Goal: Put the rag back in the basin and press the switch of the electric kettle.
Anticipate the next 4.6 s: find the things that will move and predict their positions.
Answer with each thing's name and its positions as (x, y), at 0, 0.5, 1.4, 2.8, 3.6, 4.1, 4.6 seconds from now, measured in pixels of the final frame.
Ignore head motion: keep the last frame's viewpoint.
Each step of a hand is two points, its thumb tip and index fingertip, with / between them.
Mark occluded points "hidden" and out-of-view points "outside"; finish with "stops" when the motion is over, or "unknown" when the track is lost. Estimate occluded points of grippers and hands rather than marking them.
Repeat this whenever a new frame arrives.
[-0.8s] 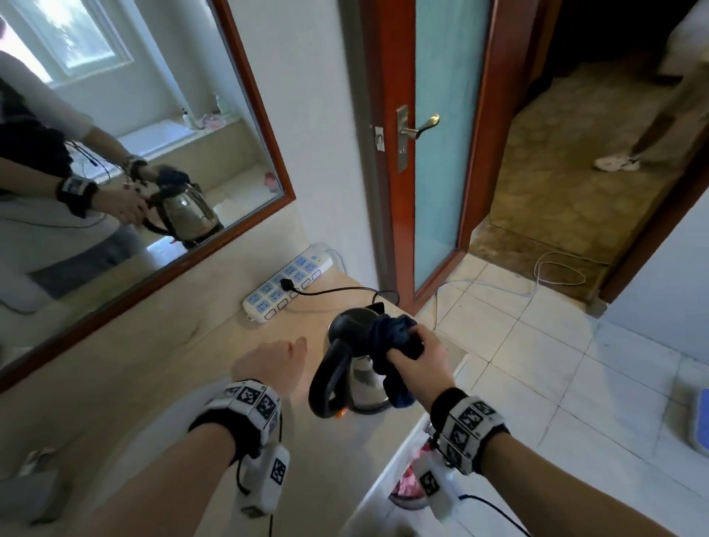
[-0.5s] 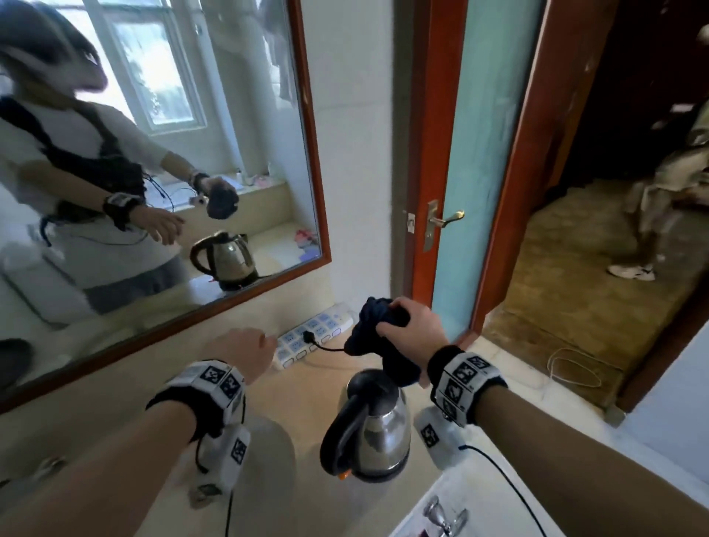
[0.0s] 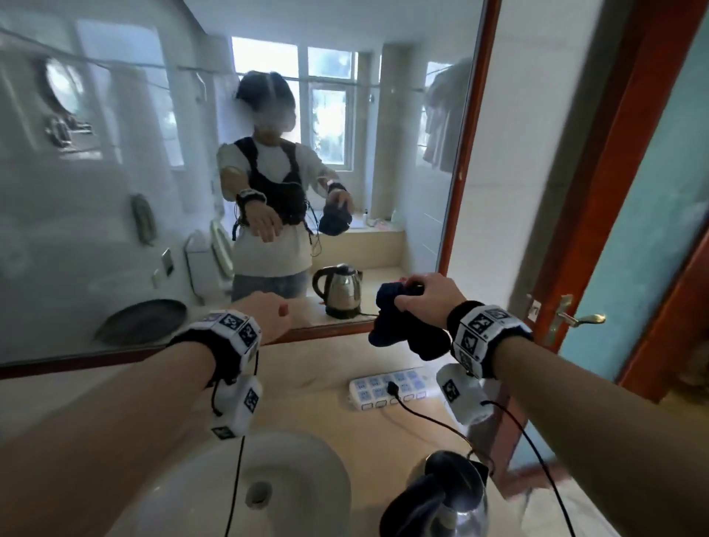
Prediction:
dark navy rag: (404, 324) (185, 354) outside outside hidden hidden hidden
left hand: (287, 314)/(278, 329) (40, 373)/(75, 372) outside outside (275, 414)/(288, 426) (329, 491)/(337, 500) (324, 491)/(330, 498)
right hand: (396, 301)/(399, 298) (203, 322)/(210, 319) outside outside/(3, 377) (344, 412)/(345, 418) outside outside/(387, 536)

